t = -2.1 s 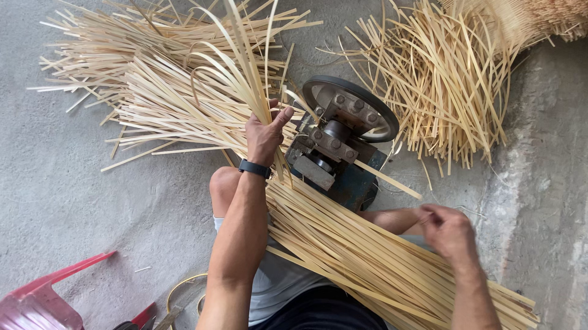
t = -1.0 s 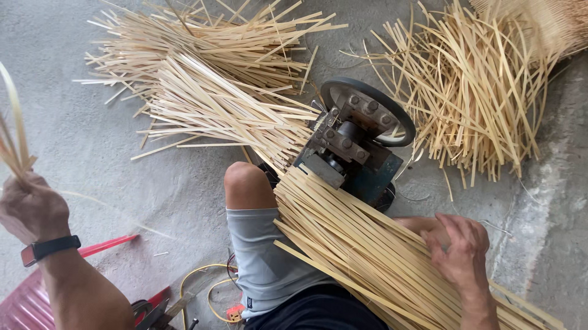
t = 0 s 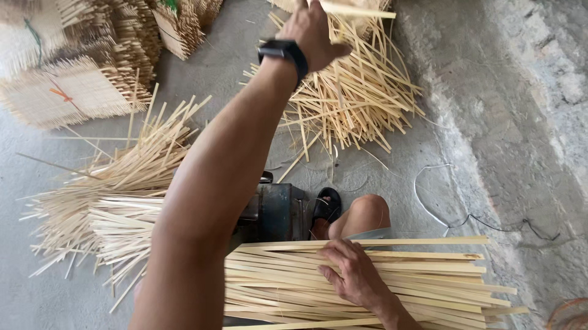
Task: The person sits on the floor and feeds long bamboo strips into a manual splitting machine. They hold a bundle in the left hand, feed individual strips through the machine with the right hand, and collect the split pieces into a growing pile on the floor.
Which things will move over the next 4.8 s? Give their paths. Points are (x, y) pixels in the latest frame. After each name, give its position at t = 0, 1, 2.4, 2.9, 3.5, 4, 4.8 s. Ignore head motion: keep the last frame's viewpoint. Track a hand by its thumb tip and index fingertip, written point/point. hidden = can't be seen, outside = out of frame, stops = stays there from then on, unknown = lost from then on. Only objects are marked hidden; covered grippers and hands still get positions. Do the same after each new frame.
long bamboo strip: (367, 243) (394, 203) (381, 203) (387, 194) (287, 197) hidden hidden
long bamboo strip: hidden hidden hidden hidden hidden (392, 233) (324, 201)
right hand: (319, 270)/(320, 253) (370, 212)/(371, 204) (358, 211)/(352, 206) (349, 200)/(346, 194) (331, 239)/(329, 233) (365, 231)/(366, 229) (334, 204)/(340, 200)

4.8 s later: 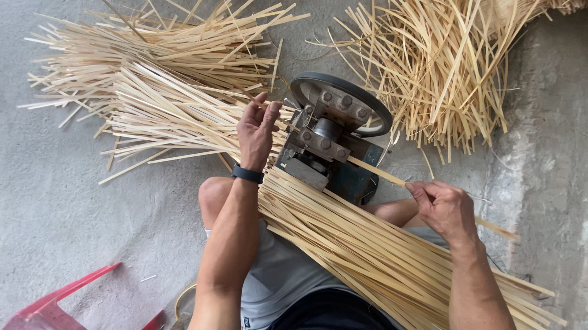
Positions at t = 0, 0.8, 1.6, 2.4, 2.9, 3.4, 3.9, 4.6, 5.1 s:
small bundle of split bamboo strips: hidden (193, 104) (237, 80) (228, 77) (232, 74) (178, 85) (229, 98) (176, 83) (224, 85)
long bamboo strip: hidden (457, 224) (357, 163) hidden hidden hidden hidden hidden hidden
long bamboo strip: hidden hidden hidden (401, 181) (277, 117) hidden hidden hidden hidden
long bamboo strip: hidden hidden hidden hidden hidden (450, 231) (404, 185) hidden hidden
long bamboo strip: hidden hidden hidden hidden hidden hidden hidden (452, 231) (427, 195)
left hand: (272, 105)/(267, 95) (201, 100)/(212, 92) (252, 95)/(262, 96) (257, 100)/(260, 99) (249, 98)/(261, 99) (191, 103)/(207, 103) (252, 101)/(256, 103) (211, 96)/(226, 95) (255, 100)/(259, 101)
right hand: (408, 188)/(411, 187) (466, 224)/(465, 221) (373, 228)/(376, 222) (376, 198)/(380, 190) (376, 227)/(379, 219) (426, 221)/(424, 218) (372, 197)/(378, 182) (424, 219)/(422, 218) (389, 183)/(394, 176)

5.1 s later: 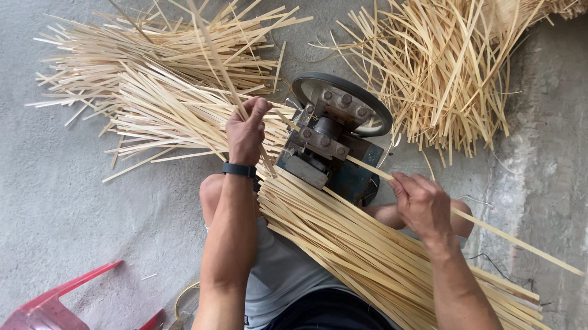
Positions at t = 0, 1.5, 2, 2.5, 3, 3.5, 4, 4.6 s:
small bundle of split bamboo strips: (228, 84) (254, 83) (235, 85) (195, 92) (214, 84) (243, 87) (188, 91) (244, 85)
long bamboo strip: hidden (362, 164) (255, 83) hidden hidden hidden hidden hidden
long bamboo strip: hidden hidden hidden (429, 233) (459, 209) (357, 159) hidden hidden
long bamboo strip: hidden hidden hidden hidden hidden hidden (464, 211) (380, 174)
left hand: (258, 100)/(262, 101) (272, 99)/(282, 102) (263, 103)/(258, 90) (237, 116)/(234, 111) (235, 96)/(249, 108) (265, 97)/(277, 100) (212, 97)/(231, 99) (268, 98)/(277, 102)
right hand: (390, 183)/(395, 177) (376, 224)/(378, 220) (380, 228)/(382, 221) (408, 228)/(405, 223) (430, 200)/(432, 195) (392, 206)/(394, 201) (471, 214)/(474, 211) (401, 201)/(411, 189)

